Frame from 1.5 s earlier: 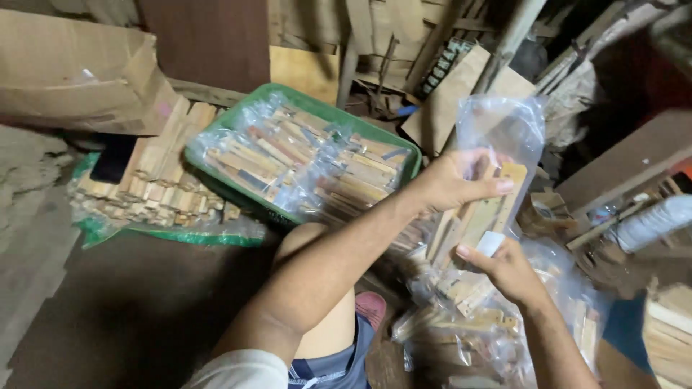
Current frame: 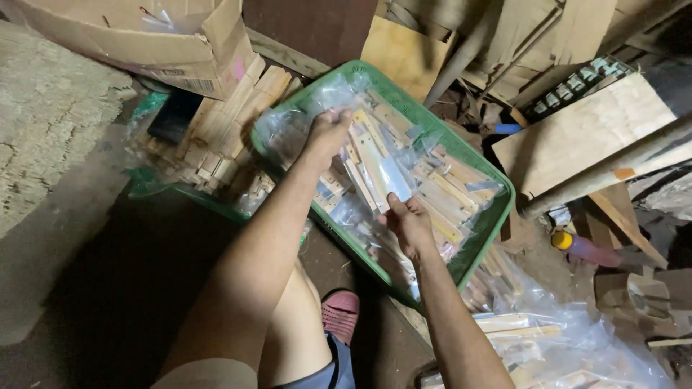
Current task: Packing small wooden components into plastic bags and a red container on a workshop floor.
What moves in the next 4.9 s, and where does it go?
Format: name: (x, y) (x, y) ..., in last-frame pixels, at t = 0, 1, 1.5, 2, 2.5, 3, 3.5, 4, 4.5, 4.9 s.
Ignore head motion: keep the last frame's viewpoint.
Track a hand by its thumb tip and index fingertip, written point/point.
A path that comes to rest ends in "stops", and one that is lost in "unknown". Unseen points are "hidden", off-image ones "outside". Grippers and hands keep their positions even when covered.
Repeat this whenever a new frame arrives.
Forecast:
clear bag of wooden parts with grey strip: (371, 160) (377, 145) (445, 205) (445, 205) (445, 205) (445, 205) hidden hidden hidden hidden
clear bag of wooden slats: hidden hidden (558, 388) (558, 388) (525, 362) outside outside outside outside outside
left hand: (349, 109)/(349, 112) (370, 120)/(341, 100) (589, 261)/(571, 221) (659, 354)/(648, 314) (619, 310)/(608, 279) outside/(671, 380) outside outside outside outside
right hand: (391, 194)/(394, 206) (473, 244)/(472, 240) outside outside (557, 330)/(558, 327) outside outside outside outside outside

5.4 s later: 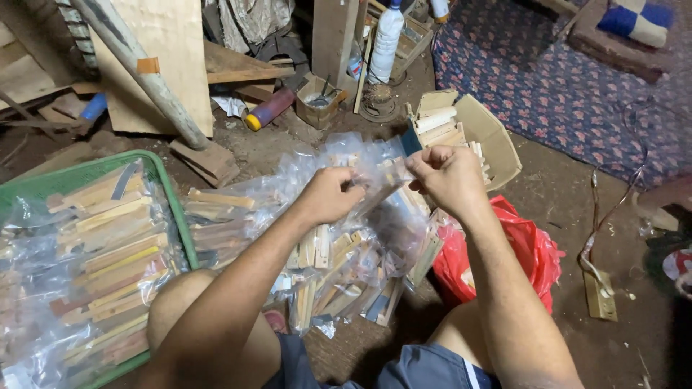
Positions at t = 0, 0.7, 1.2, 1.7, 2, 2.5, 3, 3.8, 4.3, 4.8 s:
clear bag of wooden slats: (374, 186) (363, 189) (369, 192) (371, 183) (371, 191) (383, 187) (409, 192) (404, 187) (402, 188) (390, 185)
red plastic bag of wood pieces: (503, 259) (503, 259) (503, 259) (503, 259) (503, 259) (503, 259) (503, 259) (490, 258) stops
left hand: (363, 198)/(363, 196) (367, 171)/(362, 176) (372, 166)/(367, 172) (374, 168)/(367, 173) (369, 155)/(364, 163) (373, 149)/(369, 161) (395, 153)/(391, 167) (383, 153)/(387, 156) (382, 154)/(386, 159) (388, 150)/(384, 155)
right hand: (408, 163)/(408, 167) (390, 168)/(387, 151) (387, 167)/(383, 149) (394, 163)/(391, 146) (407, 151)/(415, 128) (473, 137)/(472, 134) (498, 262)/(496, 261) (515, 234)/(519, 236) (494, 271)/(498, 271) (553, 199)/(553, 205)

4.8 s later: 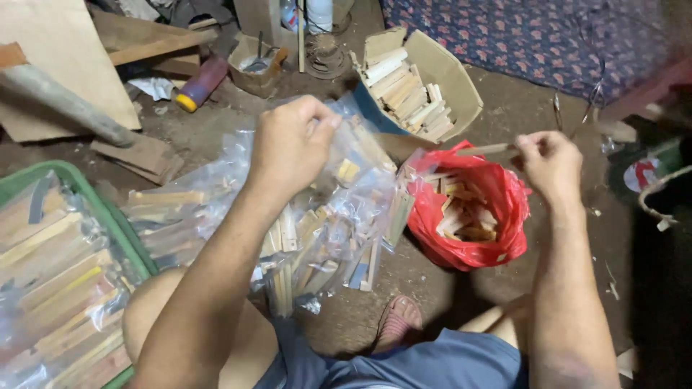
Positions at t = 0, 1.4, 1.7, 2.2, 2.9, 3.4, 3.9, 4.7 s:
clear bag of wooden slats: (341, 164) (349, 167) (355, 166) (353, 154) (321, 168) (327, 143) stops
thin wooden stick: hidden hidden (455, 199) (476, 160) hidden hidden hidden hidden
left hand: (335, 120)/(332, 126) (339, 118)/(337, 130) (340, 122)/(340, 131) (344, 105)/(348, 104) (327, 99)/(334, 101) (314, 99)/(317, 101) (322, 107)/(329, 110) (315, 107)/(321, 110)
right hand: (522, 138)/(522, 144) (481, 196)/(483, 203) (445, 190)/(442, 211) (501, 152)/(503, 158) (338, 133)/(330, 116) (393, 66)/(388, 55) (412, 103)/(419, 112) (387, 108)/(403, 110)

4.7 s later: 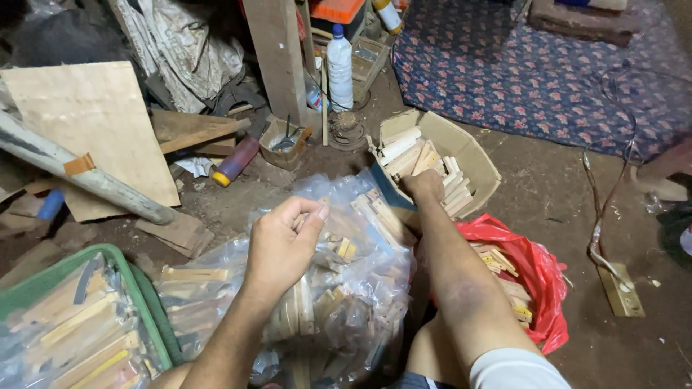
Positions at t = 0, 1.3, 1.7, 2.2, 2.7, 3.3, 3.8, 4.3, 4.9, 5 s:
clear bag of wooden slats: (337, 244) (330, 254) (339, 265) (322, 245) (318, 248) (358, 269) (402, 221) (301, 206) (274, 215) (262, 216)
wooden slats with drilled holes: (416, 178) (389, 228) (364, 234) hidden hidden (367, 321) (396, 255) (325, 231) (312, 249) (305, 250)
left hand: (320, 212)/(326, 214) (329, 205)/(331, 214) (340, 213)/(347, 210) (306, 205)/(310, 203) (309, 206)/(312, 207) (346, 299)/(339, 215) (407, 280)/(403, 238) (306, 241)/(301, 206) (268, 246)/(258, 232) (262, 248)/(248, 227)
right hand: (402, 184)/(418, 184) (428, 238)/(434, 253) (366, 244)/(375, 234) (336, 268)/(343, 190) (325, 267)/(318, 229) (387, 202)/(396, 200) (473, 143)/(466, 150) (323, 264)/(332, 204) (311, 251)/(307, 239) (290, 288)/(295, 261)

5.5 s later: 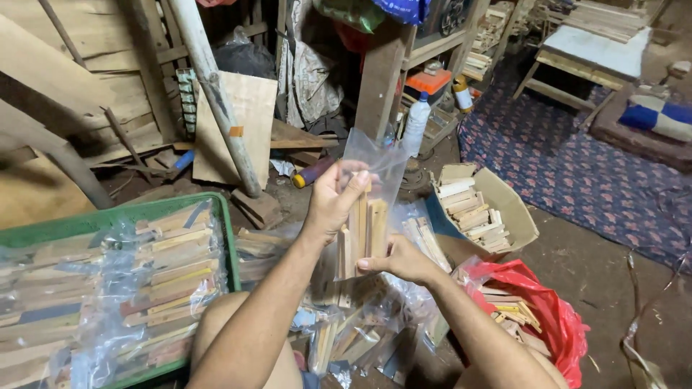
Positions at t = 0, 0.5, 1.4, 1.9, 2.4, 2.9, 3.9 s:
clear bag of wooden slats: (364, 214) (378, 230) (338, 238) (217, 249) (79, 243) (7, 289) (42, 271)
wooden slats with drilled holes: (377, 229) (386, 255) (362, 242) (283, 238) (166, 223) hidden hidden
left hand: (373, 173)/(370, 164) (386, 197)/(383, 185) (366, 166)/(369, 170) (249, 203)/(253, 184) (76, 204)/(78, 211) outside (192, 205)/(183, 193)
right hand: (349, 264)/(361, 261) (402, 196)/(399, 200) (339, 263)/(346, 253) (270, 252)/(280, 248) (204, 237)/(199, 239) (116, 267)/(124, 276) (320, 247)/(321, 243)

